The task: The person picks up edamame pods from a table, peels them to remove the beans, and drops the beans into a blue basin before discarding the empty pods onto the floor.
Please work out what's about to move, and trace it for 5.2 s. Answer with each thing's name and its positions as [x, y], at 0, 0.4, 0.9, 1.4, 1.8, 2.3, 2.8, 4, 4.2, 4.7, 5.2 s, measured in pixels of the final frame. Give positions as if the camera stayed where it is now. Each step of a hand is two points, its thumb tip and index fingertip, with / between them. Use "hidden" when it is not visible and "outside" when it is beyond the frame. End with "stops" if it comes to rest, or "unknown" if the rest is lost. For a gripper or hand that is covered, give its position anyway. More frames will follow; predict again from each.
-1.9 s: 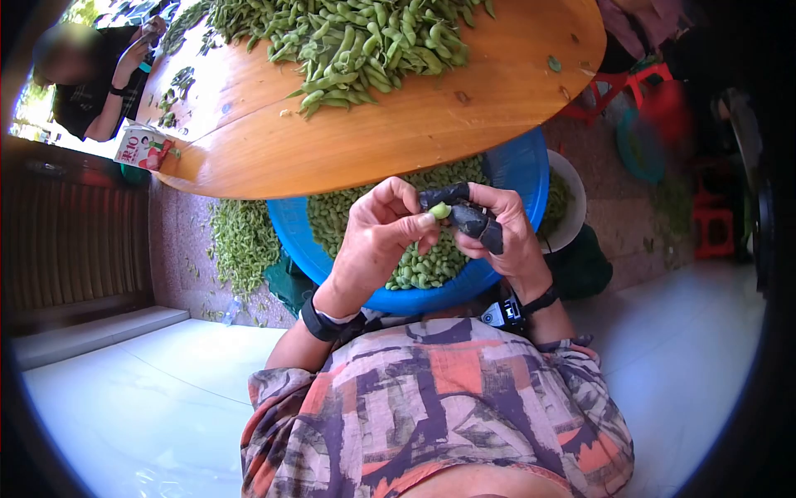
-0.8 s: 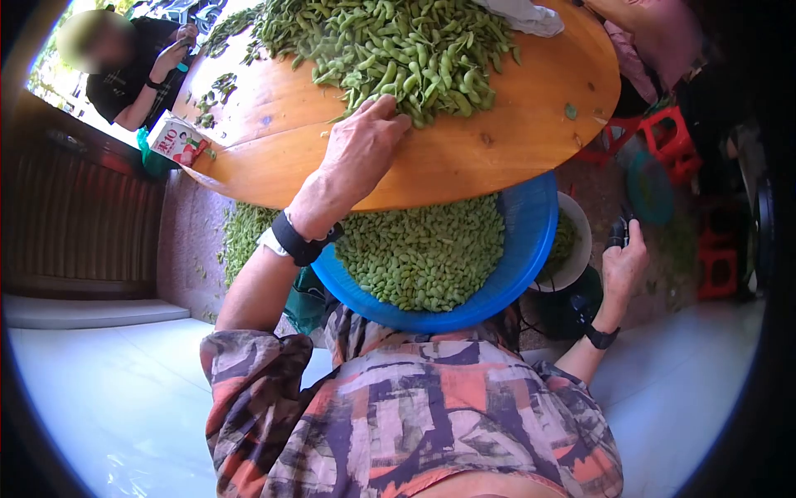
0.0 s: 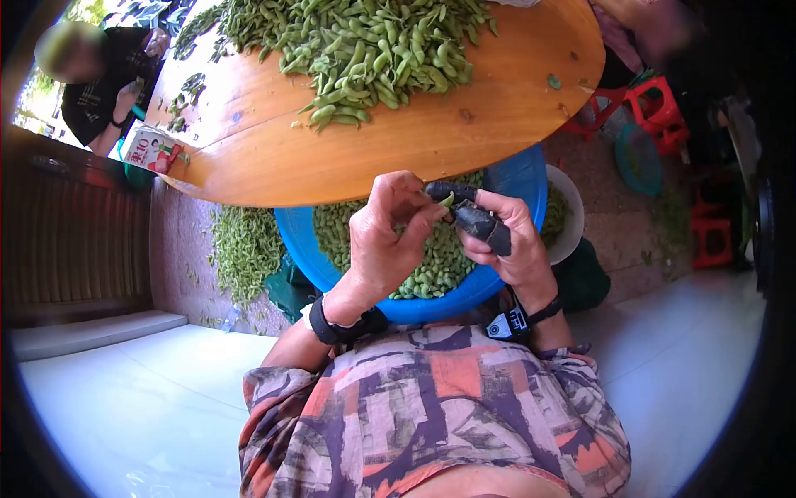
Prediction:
green edamame pod: hidden hidden hidden hidden hidden [435, 183] [451, 206] [485, 211] [587, 192] hidden hidden
left hand: [435, 210]/[416, 183] [437, 213]/[426, 191] [401, 222]/[411, 209] [314, 121]/[317, 107] [333, 127]/[335, 124] [425, 195]/[430, 191] [437, 216]/[435, 211] [447, 221]/[462, 213] [430, 249]/[448, 243] [347, 135]/[353, 118] [448, 214]/[441, 212]
right hand: [479, 202]/[445, 199] [469, 225]/[454, 220] [497, 209]/[495, 189] [602, 189]/[601, 181] [564, 193]/[556, 182] [465, 211]/[445, 178] [472, 236]/[453, 211] [506, 233]/[512, 215] [605, 212]/[605, 187] [538, 202]/[531, 180] [471, 224]/[453, 204]

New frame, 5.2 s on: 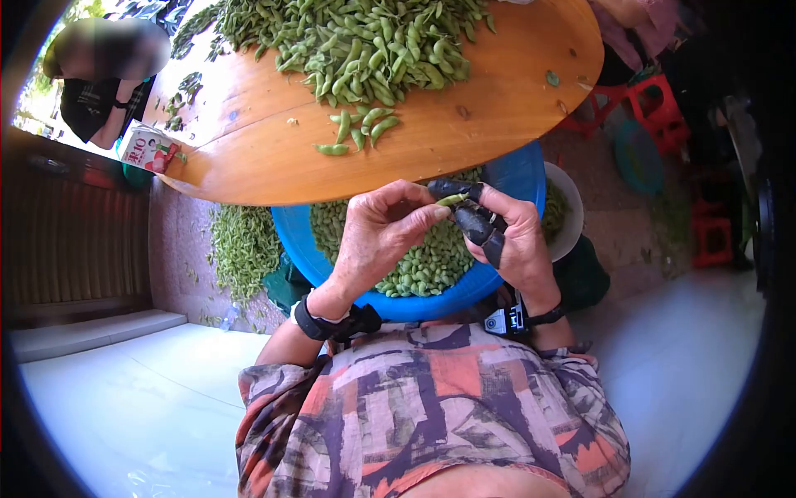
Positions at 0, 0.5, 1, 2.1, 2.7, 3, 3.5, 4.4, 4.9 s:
green edamame pod: [451, 199] [450, 209] [446, 214] [441, 214] [452, 206] [448, 218] hidden hidden hidden
green edamame pod: [332, 149] [332, 149] [332, 149] [332, 149] [332, 149] [332, 149] [334, 151] [444, 226] [436, 219]
left hand: [443, 211]/[437, 210] [435, 212]/[437, 221] [428, 210]/[433, 217] [432, 212]/[450, 218] [437, 215]/[448, 212] [441, 225]/[450, 216] [317, 164]/[327, 148] [433, 229]/[433, 221] [434, 222]/[433, 232]
right hand: [467, 222]/[449, 202] [470, 218]/[451, 216] [466, 219]/[446, 213] [460, 226]/[456, 217] [470, 220]/[463, 216] [467, 229]/[464, 220] [604, 224]/[602, 193] [472, 222]/[448, 227] [456, 234]/[450, 224]

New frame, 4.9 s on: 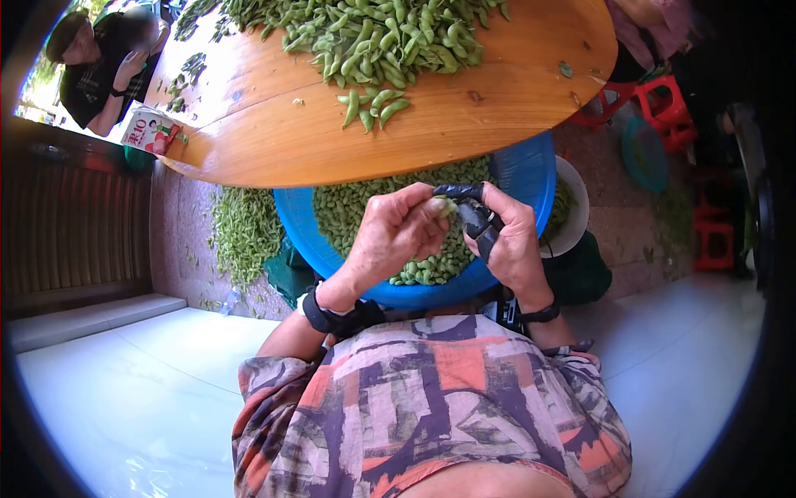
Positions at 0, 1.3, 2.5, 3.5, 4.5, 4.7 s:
green edamame pod: [445, 205] [571, 175] hidden hidden hidden hidden
green edamame pod: [352, 108] [352, 108] [459, 199] [438, 198] hidden hidden
green edamame pod: [393, 110] [393, 110] [393, 110] [393, 110] [468, 177] [465, 192]
left hand: [443, 209]/[442, 218] [457, 223]/[468, 214] [451, 207]/[450, 200] [440, 199]/[455, 202] [450, 182]/[453, 173] [455, 196]/[459, 200]
right hand: [466, 221]/[460, 211] [588, 192]/[590, 184] [476, 212]/[465, 194] [465, 228]/[463, 209] [493, 198]/[480, 174] [481, 211]/[469, 184]

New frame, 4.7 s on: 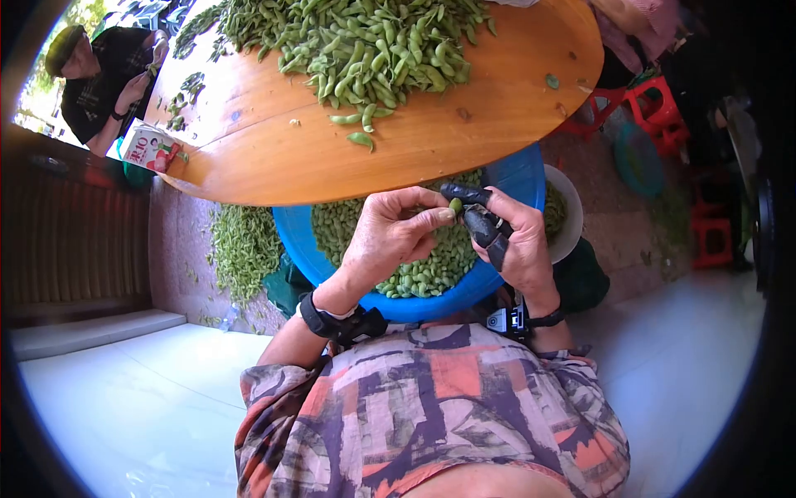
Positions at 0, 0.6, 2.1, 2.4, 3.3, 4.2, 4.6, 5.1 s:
green edamame pod: [455, 207] [457, 223] [512, 193] hidden hidden hidden hidden hidden
green edamame pod: [361, 139] [361, 139] [361, 139] [363, 138] [447, 210] [435, 233] hidden hidden
green edamame pod: [346, 118] [346, 118] [346, 118] [346, 118] [346, 118] [346, 118] [346, 118] [391, 155]
left hand: [446, 211]/[449, 215] [449, 222]/[452, 220] [438, 236]/[456, 226] [351, 147]/[365, 133] [441, 220]/[424, 197] [434, 238]/[434, 226] [424, 241]/[426, 226] [335, 120]/[341, 109]
right hand: [471, 224]/[459, 198] [481, 220]/[465, 214] [532, 216]/[539, 205] [589, 207]/[589, 180] [469, 224]/[449, 213] [487, 243]/[476, 220] [476, 227]/[470, 197] [601, 200]/[604, 173]

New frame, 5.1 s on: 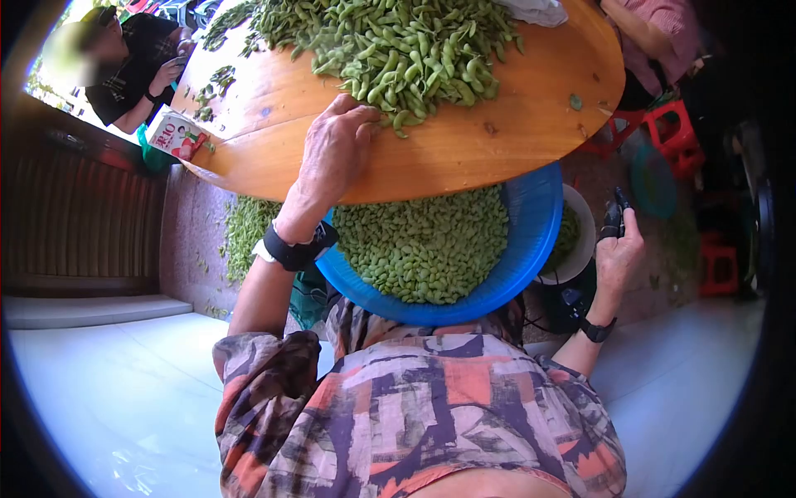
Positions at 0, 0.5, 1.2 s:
green edamame pod: [419, 163] [460, 205] [467, 224]
left hand: [366, 126]/[373, 115] [448, 221]/[449, 209] [460, 233]/[450, 229]
right hand: [614, 221]/[618, 195] [483, 230]/[472, 205] [492, 244]/[478, 221]

